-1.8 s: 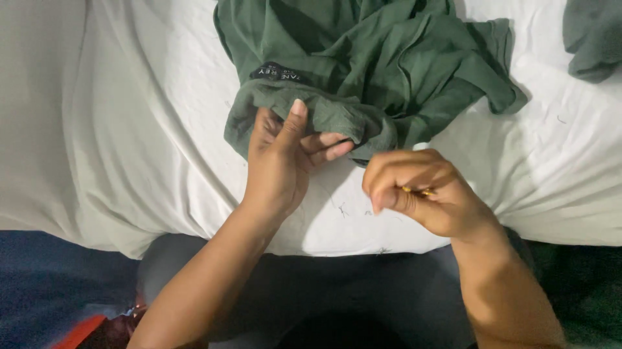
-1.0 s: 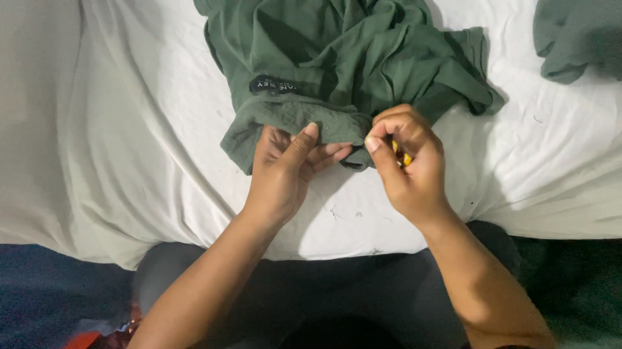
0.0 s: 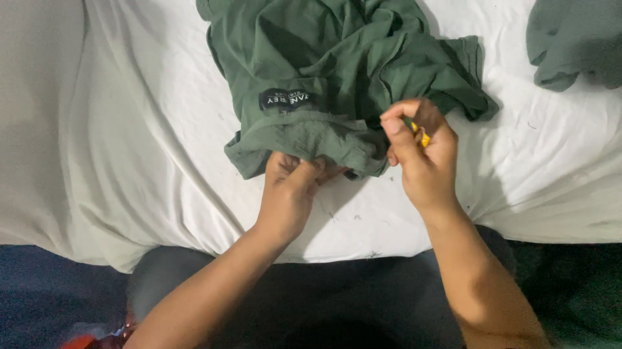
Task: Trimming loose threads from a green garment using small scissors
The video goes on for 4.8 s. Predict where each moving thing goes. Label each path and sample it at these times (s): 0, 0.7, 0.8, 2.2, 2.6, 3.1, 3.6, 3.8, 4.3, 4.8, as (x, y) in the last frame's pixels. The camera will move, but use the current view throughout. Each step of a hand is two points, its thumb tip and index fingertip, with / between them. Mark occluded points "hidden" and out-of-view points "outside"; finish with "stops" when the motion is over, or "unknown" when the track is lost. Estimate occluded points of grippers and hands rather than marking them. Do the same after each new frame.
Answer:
small yellow thread snips: (420, 135) (383, 146) (374, 156) (394, 144) (435, 121) (392, 136) (388, 141) (379, 157) (420, 163) (432, 123)
left hand: (327, 159)/(329, 137) (318, 170)/(320, 156) (321, 152)/(322, 134) (323, 148)/(325, 144) (309, 134)/(308, 122) (270, 132)/(274, 104) (329, 148)/(326, 135) (332, 148)/(330, 138) (329, 145)/(322, 135) (300, 148)/(271, 92)
right hand: (393, 119)/(389, 116) (348, 149)/(349, 132) (341, 155)/(342, 136) (353, 149)/(355, 141) (396, 117)/(397, 129) (369, 147)/(368, 133) (366, 141)/(364, 134) (344, 150)/(348, 141) (376, 177)/(389, 180) (401, 131)/(407, 119)

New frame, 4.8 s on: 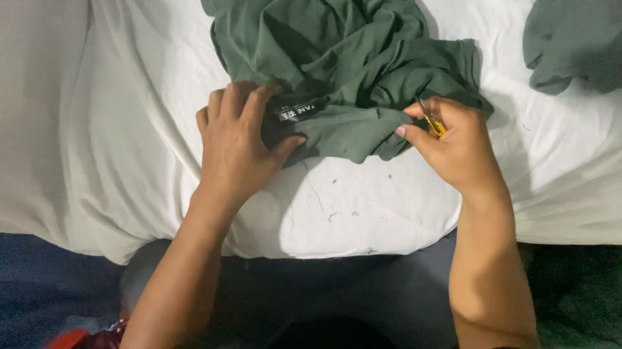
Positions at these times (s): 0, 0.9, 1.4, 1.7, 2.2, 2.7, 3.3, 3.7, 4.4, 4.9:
green garment with black label: (340, 78) (342, 78) (341, 82) (341, 82) (343, 78) (341, 74) (338, 66) (300, 43) (352, 64) (369, 71)
small yellow thread snips: (432, 121) (371, 145) (384, 141) (396, 134) (429, 116) (436, 118) (296, 11) (361, 47) (454, 97) (373, 162)
left hand: (302, 142)/(276, 86) (318, 142)/(316, 120) (327, 140)/(325, 134) (314, 127)/(316, 137) (318, 140)/(285, 109) (249, 131)/(246, 85) (280, 122)/(286, 72) (229, 104)/(203, 20) (246, 96)/(225, 82) (318, 140)/(292, 101)
right hand: (402, 129)/(408, 117) (339, 135)/(340, 127) (356, 129)/(352, 132) (368, 122)/(358, 119) (394, 108)/(403, 89) (408, 114)/(399, 109) (287, 26)/(309, 6) unknown

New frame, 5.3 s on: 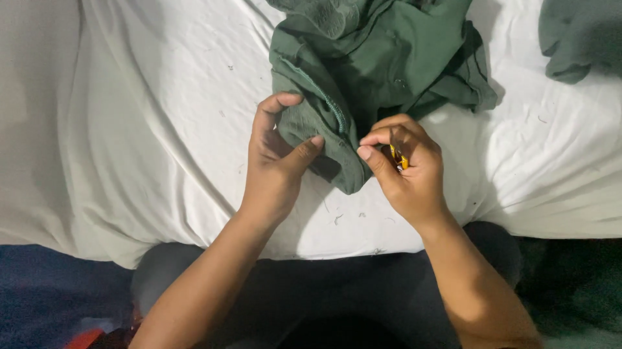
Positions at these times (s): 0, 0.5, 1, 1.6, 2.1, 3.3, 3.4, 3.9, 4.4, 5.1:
green garment with black label: (369, 73) (375, 72) (374, 75) (373, 75) (371, 73) (379, 82) (380, 83) (369, 94) (389, 90) (323, 79)
small yellow thread snips: (398, 155) (392, 171) (381, 177) (398, 172) (406, 162) (446, 113) (446, 115) (305, 24) hidden hidden
left hand: (321, 137)/(294, 100) (328, 144)/(323, 117) (337, 151)/(326, 116) (318, 133)/(265, 76) (287, 120)/(257, 68) (323, 136)/(307, 103) (324, 139)/(319, 116) (302, 134)/(310, 139) (180, 89)/(198, 92) (185, 110)/(201, 105)
right hand: (362, 144)/(364, 141) (351, 154)/(357, 151) (355, 150)/(358, 148) (365, 155)/(371, 151) (381, 152)/(386, 148) (430, 125)/(434, 90) (433, 116)/(431, 86) (312, 24)/(317, 11) outside outside

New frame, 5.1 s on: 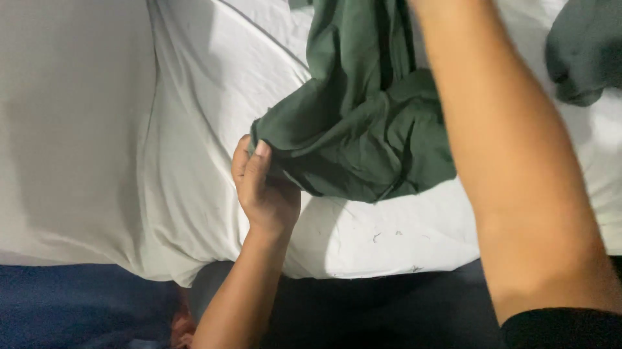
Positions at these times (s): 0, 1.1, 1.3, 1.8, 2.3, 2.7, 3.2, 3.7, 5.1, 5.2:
green garment with black label: (360, 116) (355, 124) (352, 125) (352, 122) (354, 122) (354, 118) (344, 114) (365, 99) (370, 111) (371, 109)
small yellow thread snips: hidden (472, 181) (439, 152) (436, 153) (421, 167) (388, 107) (399, 78) (409, 154) (420, 138) (409, 140)
left hand: (259, 147)/(270, 143) (243, 133)/(255, 127) (246, 135)/(255, 116) (242, 133)/(248, 118) (241, 149)/(241, 142) (248, 150)/(241, 143) (244, 146)/(234, 145) (288, 136)/(291, 117) (338, 150)/(341, 142) (336, 148)/(340, 142)
right hand: (353, 9)/outside (460, 165)/(440, 159) (410, 142)/(407, 135) (404, 142)/(404, 157) (401, 173)/(408, 165) (370, 110)/(373, 103) (377, 82)/(378, 94) (376, 152)/(379, 155) (401, 143)/(394, 133) (401, 146)/(389, 134)

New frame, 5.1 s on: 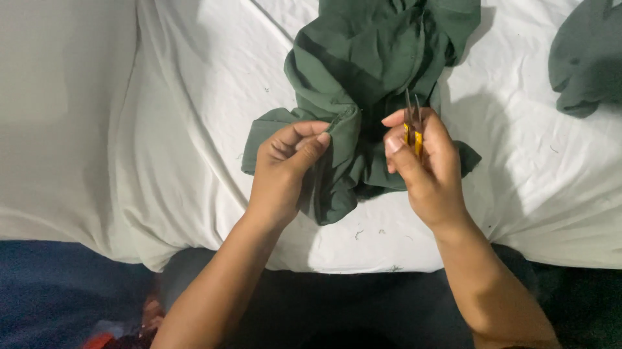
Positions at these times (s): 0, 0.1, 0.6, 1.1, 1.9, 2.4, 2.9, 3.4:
small yellow thread snips: (414, 131) (403, 132) (396, 143) (391, 142) (388, 152) (392, 165) (393, 164) (392, 158)
left hand: (326, 136)/(330, 128) (324, 134)/(329, 127) (329, 143)/(337, 133) (351, 151)/(349, 145) (346, 152)/(345, 128) (347, 156)/(344, 126) (352, 157)/(346, 120) (349, 156)/(354, 141)
right hand: (393, 134)/(387, 123) (393, 137)/(382, 123) (365, 139)/(368, 126) (360, 138)/(359, 136) (354, 149)/(362, 141) (357, 152)/(360, 147) (374, 144)/(374, 153) (375, 145)/(373, 147)

